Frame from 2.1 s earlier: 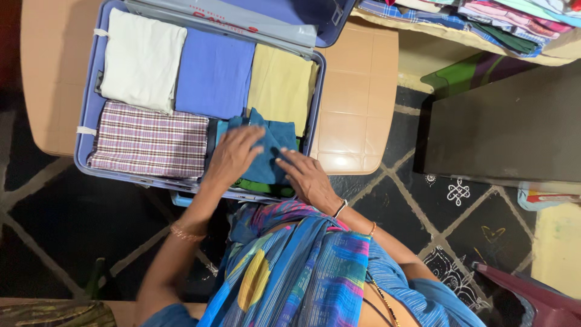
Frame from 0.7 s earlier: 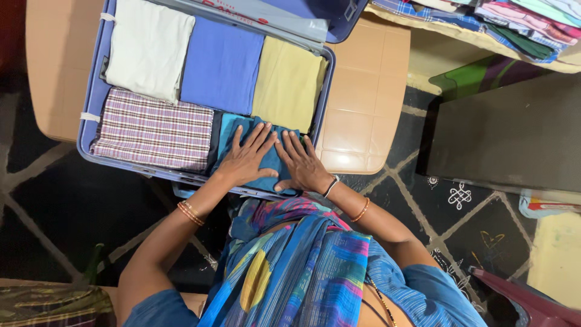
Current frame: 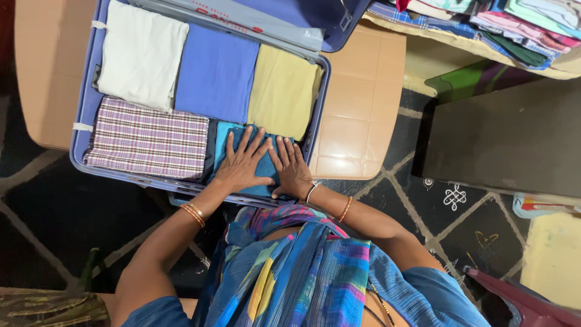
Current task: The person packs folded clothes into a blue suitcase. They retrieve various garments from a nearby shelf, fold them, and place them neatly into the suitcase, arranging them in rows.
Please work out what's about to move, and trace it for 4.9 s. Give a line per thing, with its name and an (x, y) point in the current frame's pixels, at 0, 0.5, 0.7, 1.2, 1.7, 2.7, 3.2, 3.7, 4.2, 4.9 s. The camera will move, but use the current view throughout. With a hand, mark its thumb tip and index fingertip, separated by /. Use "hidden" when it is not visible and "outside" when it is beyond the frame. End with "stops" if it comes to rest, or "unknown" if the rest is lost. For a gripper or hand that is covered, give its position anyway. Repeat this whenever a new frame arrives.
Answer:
teal folded garment: (261, 163) (261, 163) (261, 163) (261, 163) (261, 163) (244, 159) (237, 157) stops
left hand: (271, 184)/(268, 138) (272, 184)/(258, 132) (272, 184)/(256, 133) (272, 180)/(256, 130) (274, 178)/(259, 128) (297, 124)/(284, 102) stops
right hand: (273, 198)/(272, 146) (287, 198)/(270, 147) (284, 193)/(268, 145) (286, 194)/(268, 140) (284, 192)/(271, 139) outside outside outside outside outside

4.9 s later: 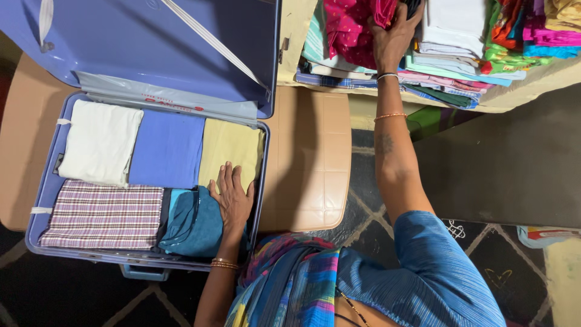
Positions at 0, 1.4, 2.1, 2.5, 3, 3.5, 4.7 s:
teal folded garment: (197, 224) (191, 234) (192, 232) (193, 234) (204, 210) stops
stack of red, pink and orange folded clothes: (382, 13) (288, 173) (282, 183) stops
black and gold checked garment: (413, 7) (310, 145) (307, 146) (313, 148) (311, 146) (316, 149) (225, 213)
left hand: (252, 184)/(237, 168) (244, 195)/(226, 176) (243, 195)/(228, 176) (245, 196)/(230, 177) (204, 213)/(200, 195) (223, 251)/(204, 212) (182, 228)/(181, 210)
right hand: (371, 17)/(393, 4) (313, 177)/(313, 170) (312, 163)/(313, 150) (325, 139)/(320, 129) (322, 142)/(312, 121) (324, 139)/(324, 127) (236, 211)/(236, 195)

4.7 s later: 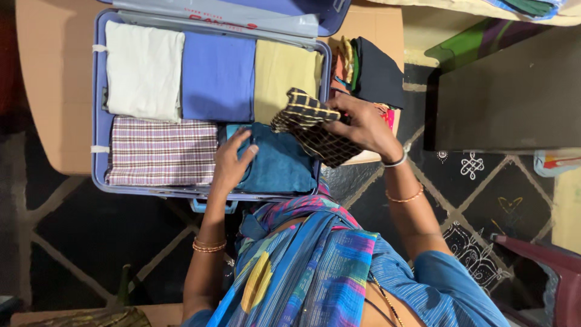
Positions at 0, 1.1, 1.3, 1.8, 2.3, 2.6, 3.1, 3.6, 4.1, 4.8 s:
black and gold checked garment: (316, 128) (271, 156) (275, 157) (275, 165) stops
dark navy folded garment: (377, 73) (377, 73) (377, 73) (377, 73) (377, 73) (377, 73) (377, 73) (377, 73) (376, 77) (381, 84)
left hand: (256, 149)/(249, 132) (246, 160)/(259, 142) (247, 158)/(247, 141) (237, 159)/(228, 141) (279, 176)/(275, 145) (276, 177)/(270, 145) (276, 189)/(277, 148) stops
right hand: (327, 126)/(327, 109) (299, 145)/(303, 117) (303, 156)/(307, 124) (308, 161)/(308, 134) (279, 194)/(279, 149) (288, 196)/(278, 150) (290, 193)/(282, 147) (345, 96)/(336, 86) (383, 58)/(374, 44) (393, 76)/(396, 61)

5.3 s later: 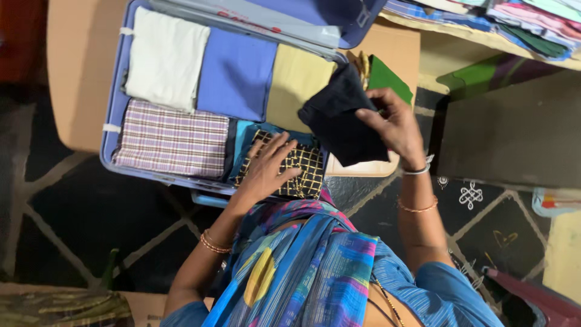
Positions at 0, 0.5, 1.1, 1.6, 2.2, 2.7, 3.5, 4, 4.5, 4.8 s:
dark navy folded garment: (344, 118) (235, 135) (209, 143) (208, 145) (202, 150) (200, 145) stops
green folded garment: (389, 80) (389, 80) (389, 80) (389, 80) (389, 80) (389, 80) (383, 92) (385, 93) (394, 97) (385, 97)
left hand: (299, 171)/(293, 139) (222, 148)/(225, 138) (174, 139)/(142, 132) (187, 152)/(169, 140) (233, 140)/(211, 114) (258, 166)/(248, 132) (270, 182)/(268, 148) (271, 183)/(268, 148) (272, 181)/(267, 146) (306, 175)/(308, 146)
right hand: (357, 114)/(363, 99) (260, 175)/(247, 161) (291, 153)/(284, 141) (309, 147)/(304, 133) (268, 187)/(251, 163) (265, 190)/(249, 170) (394, 84)/(388, 63) (397, 75)/(390, 63) (407, 90)/(413, 77) (392, 101)/(397, 88)

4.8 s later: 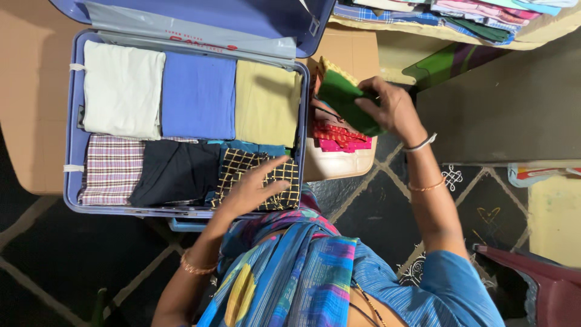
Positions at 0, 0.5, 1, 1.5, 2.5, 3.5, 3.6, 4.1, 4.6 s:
green folded garment: (348, 102) (243, 136) (172, 158) (169, 168) (169, 173) (167, 167) stops
yellow patterned garment: (338, 71) (338, 71) (338, 71) (338, 71) (338, 71) (350, 85) (351, 86) (359, 93) (358, 87)
left hand: (285, 185)/(284, 156) (252, 146)/(263, 142) (171, 168)/(173, 158) (166, 183)/(119, 175) (217, 167)/(182, 138) (214, 164)/(197, 140) stops
right hand: (358, 102)/(362, 88) (271, 168)/(259, 156) (273, 163)/(264, 155) (274, 164)/(266, 156) (249, 209)/(234, 170) (332, 100)/(341, 78) (330, 95)/(345, 74) (320, 69)/(341, 62) (351, 71)/(353, 71)

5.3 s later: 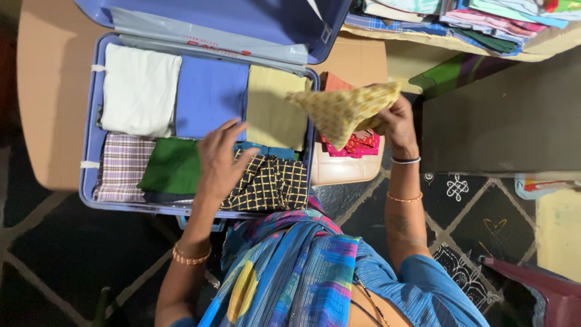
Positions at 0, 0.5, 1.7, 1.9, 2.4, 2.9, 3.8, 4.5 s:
yellow patterned garment: (345, 109) (273, 155) (180, 164) (184, 165) (184, 163) (185, 163) (183, 160) (181, 169)
left hand: (257, 152)/(244, 126) (282, 157)/(274, 137) (159, 169)/(116, 156) (158, 158)/(130, 145) (172, 139)/(157, 137) (164, 141)/(147, 143) (170, 146)/(147, 133) (157, 169)/(152, 172)
right hand: (375, 105)/(370, 93) (291, 127)/(281, 111) (225, 167)/(226, 150) (223, 162)/(218, 133) (228, 176)/(213, 161) (229, 176)/(215, 161) stops

